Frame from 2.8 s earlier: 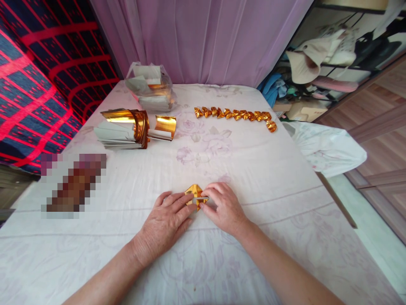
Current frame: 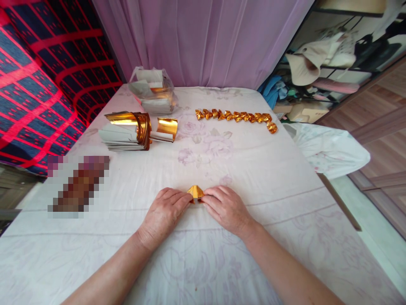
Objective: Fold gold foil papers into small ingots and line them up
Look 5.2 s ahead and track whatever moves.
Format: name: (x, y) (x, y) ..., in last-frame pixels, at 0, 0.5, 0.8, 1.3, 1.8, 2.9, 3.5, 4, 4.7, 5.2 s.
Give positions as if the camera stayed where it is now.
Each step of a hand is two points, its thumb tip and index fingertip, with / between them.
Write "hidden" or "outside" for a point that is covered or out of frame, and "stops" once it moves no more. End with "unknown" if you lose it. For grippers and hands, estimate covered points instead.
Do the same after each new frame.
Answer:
left hand: (189, 203)/(193, 198) (187, 202)/(189, 200) (187, 202)/(188, 200) (185, 199)/(185, 199) (185, 199)/(185, 198) (186, 199)/(191, 195) (186, 199)/(191, 195) (182, 199)/(190, 197) (172, 207)/(187, 199) (172, 213)/(180, 208)
right hand: (205, 201)/(200, 201) (204, 203)/(200, 205) (203, 201)/(200, 204) (204, 197)/(201, 200) (204, 198)/(196, 195) (198, 198)/(195, 195) (200, 199)/(195, 195) (206, 200)/(195, 198) (205, 203)/(198, 202) (205, 205)/(198, 201)

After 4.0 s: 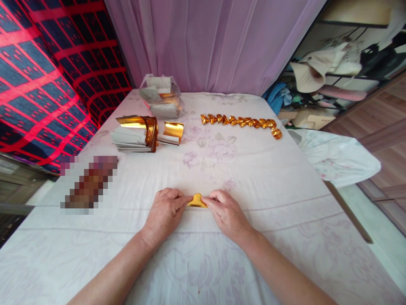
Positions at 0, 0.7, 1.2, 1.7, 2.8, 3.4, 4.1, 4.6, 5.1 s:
left hand: (186, 200)/(194, 198) (177, 208)/(191, 201) (176, 214)/(184, 209) (195, 211)/(202, 199) (196, 204)/(201, 202) (194, 205)/(197, 200) (194, 200)/(193, 200) (188, 197)/(189, 198) (187, 198)/(187, 200)
right hand: (210, 202)/(200, 200) (209, 206)/(202, 204) (209, 207)/(202, 203) (211, 214)/(203, 204) (208, 209)/(206, 209) (208, 209)/(202, 204) (210, 204)/(205, 204) (210, 203)/(205, 199) (208, 201)/(202, 197)

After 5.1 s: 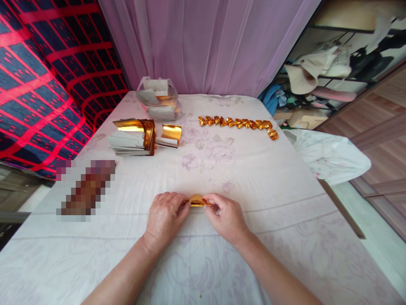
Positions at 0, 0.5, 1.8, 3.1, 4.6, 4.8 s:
folded gold foil ingot: (197, 201) (197, 203) (197, 208) stops
left hand: (187, 202)/(187, 203) (187, 203)/(184, 209) (188, 204)/(186, 214) (188, 207)/(187, 217) stops
right hand: (208, 205)/(202, 201) (207, 203)/(202, 203) (208, 204)/(210, 217) (208, 207)/(210, 219) stops

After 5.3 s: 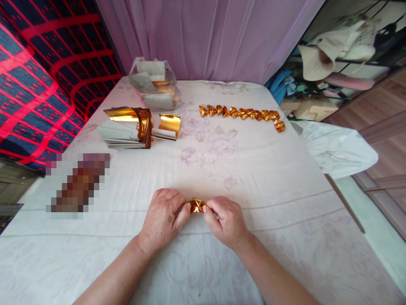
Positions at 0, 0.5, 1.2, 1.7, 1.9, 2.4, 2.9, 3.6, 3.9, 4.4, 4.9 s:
folded gold foil ingot: (197, 206) (197, 207) (196, 208) (196, 209) (197, 210) (197, 208) (198, 212) (198, 211) (196, 206) (195, 196) (194, 197)
left hand: (187, 202)/(183, 212) (190, 205)/(186, 218) (190, 206)/(183, 221) (191, 206)/(184, 222) (192, 207)/(185, 223) (192, 206)/(187, 220) (193, 207)/(190, 222) (191, 207)/(186, 221) (188, 203)/(185, 214) (189, 198)/(185, 196) (183, 197)/(181, 199)
right hand: (206, 206)/(209, 219) (209, 204)/(210, 217) (208, 206)/(209, 218) (207, 206)/(207, 217) (208, 206)/(208, 218) (207, 206)/(208, 218) (207, 210)/(215, 224) (208, 208)/(216, 222) (208, 206)/(211, 217) (207, 202)/(210, 212) (207, 203)/(209, 212)

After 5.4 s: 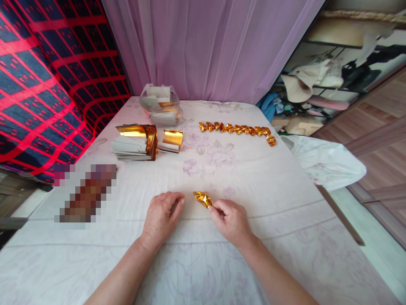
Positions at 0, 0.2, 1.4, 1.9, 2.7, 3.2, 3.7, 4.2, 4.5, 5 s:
folded gold foil ingot: (203, 199) (224, 173) (265, 140) stops
left hand: (182, 201)/(183, 200) (176, 195)/(178, 194) (178, 172)/(178, 171) (177, 173)/(178, 171) (177, 172)/(178, 170) (175, 169)/(176, 169) (167, 164)/(167, 166) stops
right hand: (213, 206)/(215, 216) (232, 181)/(232, 189) (265, 146)/(264, 148) (265, 145)/(266, 147) (262, 147)/(263, 150) (234, 152)/(232, 154) (178, 158)/(175, 152) (178, 156)/(180, 159) (177, 157)/(182, 159) (178, 160)/(183, 162)

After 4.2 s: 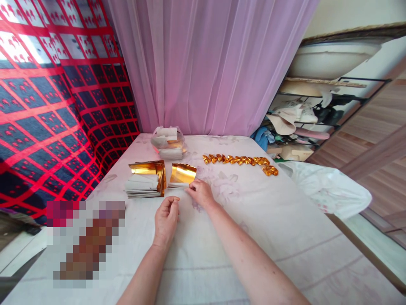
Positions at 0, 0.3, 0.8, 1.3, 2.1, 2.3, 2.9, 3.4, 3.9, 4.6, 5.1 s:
gold foil sheet with white back: (184, 175) (186, 175) (186, 178) (200, 185) (207, 211) (205, 211) (208, 213) (219, 210) (209, 202) (232, 222) (228, 224)
left hand: (178, 200)/(178, 201) (178, 200)/(178, 201) (178, 200)/(178, 201) (182, 201)/(182, 199) (194, 212)/(190, 227) (195, 213)/(189, 229) (196, 215)/(191, 226) (196, 215)/(194, 224) (198, 215)/(196, 206) (209, 217)/(218, 210) (211, 227)/(206, 224)
right hand: (186, 189)/(189, 192) (185, 190)/(191, 192) (187, 193)/(192, 195) (206, 200)/(204, 203) (224, 209)/(223, 201) (217, 204)/(215, 197) (223, 198)/(219, 199) (233, 192)/(229, 190) (232, 195)/(227, 192) (240, 197)/(238, 203) (242, 202)/(244, 205)

